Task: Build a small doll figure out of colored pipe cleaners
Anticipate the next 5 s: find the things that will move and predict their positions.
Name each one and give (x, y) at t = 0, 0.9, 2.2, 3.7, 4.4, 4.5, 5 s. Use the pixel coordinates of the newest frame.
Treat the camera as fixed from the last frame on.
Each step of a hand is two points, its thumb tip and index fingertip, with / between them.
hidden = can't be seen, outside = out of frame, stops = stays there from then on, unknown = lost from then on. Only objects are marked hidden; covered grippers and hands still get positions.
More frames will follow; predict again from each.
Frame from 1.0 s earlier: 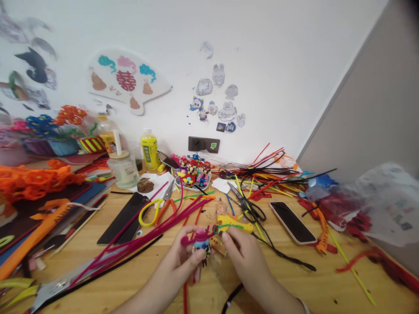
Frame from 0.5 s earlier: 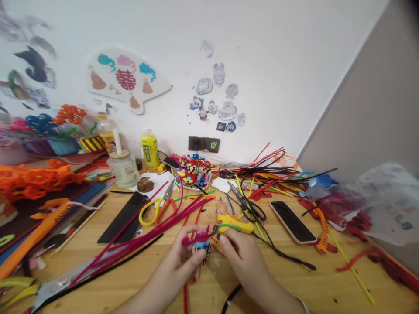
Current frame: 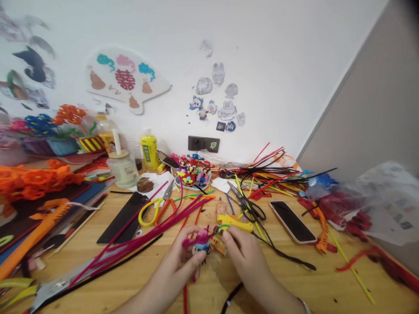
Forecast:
small pipe cleaner doll with magenta hair: (200, 243) (188, 229) (200, 247) (198, 253) (198, 255) (198, 255) (198, 260)
short green pipe cleaner: (224, 228) (217, 216) (223, 235) (233, 243) (235, 244) stops
left hand: (204, 249)/(199, 232) (192, 228)/(191, 219) (205, 252)/(206, 237) (202, 255)/(206, 242) (202, 257)/(208, 241) (202, 258)/(209, 240) (203, 263)/(213, 242)
right hand: (224, 233)/(228, 251) (226, 230)/(225, 229) (226, 235)/(220, 243) (225, 239)/(222, 245) (224, 241)/(224, 248) stops

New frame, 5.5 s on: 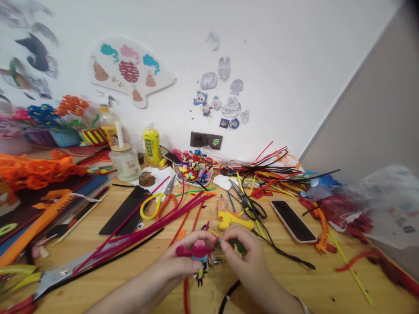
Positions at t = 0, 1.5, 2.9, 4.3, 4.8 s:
small pipe cleaner doll with magenta hair: (199, 258) (193, 229) (174, 223) (183, 241) (182, 244)
short green pipe cleaner: (236, 244) (211, 202) (186, 202) (211, 218) (211, 216)
black-handled scissors: (247, 202) (245, 201) (221, 231) (221, 243) (220, 245)
left hand: (202, 266)/(214, 242) (191, 225)/(194, 214) (174, 205)/(178, 208) (192, 218)/(191, 230) (194, 219)/(189, 231)
right hand: (225, 242)/(224, 250) (248, 218)/(241, 207) (233, 267)/(220, 226) (225, 272)/(211, 231) (223, 272)/(210, 232)

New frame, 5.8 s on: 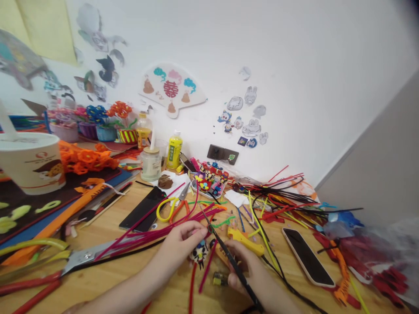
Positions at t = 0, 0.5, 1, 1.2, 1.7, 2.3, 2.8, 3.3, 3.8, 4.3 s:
small pipe cleaner doll with magenta hair: (200, 250) (198, 252) (199, 254) (199, 254) (199, 252) (199, 255) (199, 255) (204, 265) (208, 280) (207, 280)
black-handled scissors: (232, 260) (230, 261) (232, 263) (232, 263) (232, 262) (234, 261) (232, 256) (242, 236) (241, 241) (233, 255)
left hand: (210, 230)/(205, 239) (209, 232)/(204, 240) (210, 234)/(206, 242) (210, 233)/(205, 241) (209, 233)/(206, 240) (210, 234)/(207, 241) (210, 233)/(207, 239) (219, 247)/(214, 254) (227, 265)/(221, 264) (225, 261)/(222, 263)
right hand: (227, 282)/(218, 250) (225, 285)/(218, 250) (221, 280)/(219, 253) (223, 281)/(218, 252) (220, 280)/(219, 251) (227, 282)/(218, 250) (223, 276)/(221, 256) (229, 249)/(230, 234) (224, 257)/(230, 243) (227, 265)/(228, 239)

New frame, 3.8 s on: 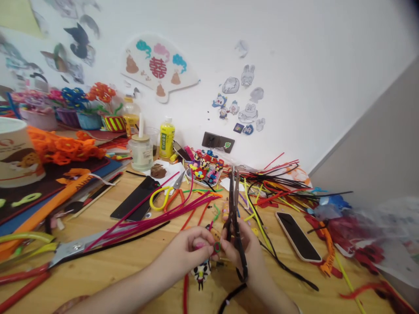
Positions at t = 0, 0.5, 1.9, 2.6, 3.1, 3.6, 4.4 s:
small pipe cleaner doll with magenta hair: (202, 264) (201, 264) (197, 264) (200, 253) (191, 214) (186, 201) (179, 192)
black-handled scissors: (235, 227) (227, 240) (223, 245) (245, 226) (267, 209) (268, 214) (230, 266)
left hand: (221, 249)/(215, 248) (219, 246)/(216, 248) (218, 244)/(214, 247) (214, 224)/(212, 237) (200, 211)/(196, 206) (186, 200)/(185, 195) (183, 197)/(176, 189)
right hand: (218, 242)/(224, 229) (221, 249)/(222, 225) (219, 253)/(221, 229) (230, 234)/(239, 212) (252, 214)/(258, 203) (253, 212)/(260, 200) (247, 269)/(230, 245)

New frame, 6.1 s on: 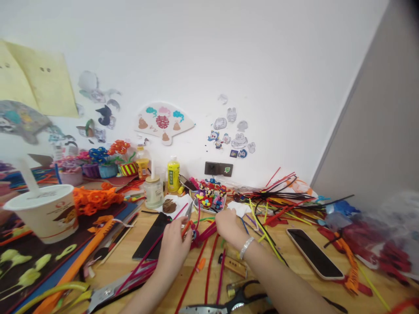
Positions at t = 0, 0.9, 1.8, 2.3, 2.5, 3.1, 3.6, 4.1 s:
short green pipe cleaner: hidden (220, 257) (218, 249) (218, 248) (217, 246) (218, 247) (216, 250) (214, 251)
left hand: (192, 229)/(191, 221) (228, 263)/(217, 274) (215, 249)/(214, 261) (214, 251)/(216, 260) (212, 248)/(214, 256) (215, 255)/(219, 261) (213, 251)/(215, 261) (212, 250)/(214, 259)

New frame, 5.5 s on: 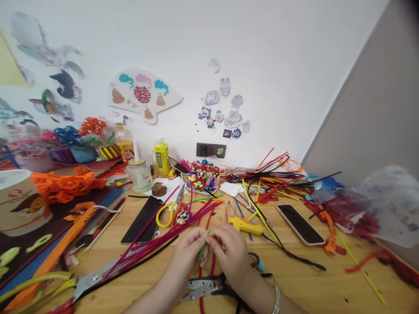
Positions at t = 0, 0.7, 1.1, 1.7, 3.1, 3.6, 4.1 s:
short green pipe cleaner: (204, 246) (205, 246) (203, 249) (209, 228) (208, 231) (215, 230) (226, 219)
left hand: (211, 232)/(205, 246) (214, 230)/(211, 243) (213, 231)/(208, 243) (211, 233)/(209, 235) (210, 238)/(208, 219) (185, 218)/(184, 210) (189, 217)/(190, 210)
right hand: (208, 235)/(208, 243) (212, 234)/(209, 241) (211, 237)/(209, 246) (212, 229)/(211, 233) (207, 233)/(209, 234) (212, 225)/(220, 228) (221, 214)/(223, 219)

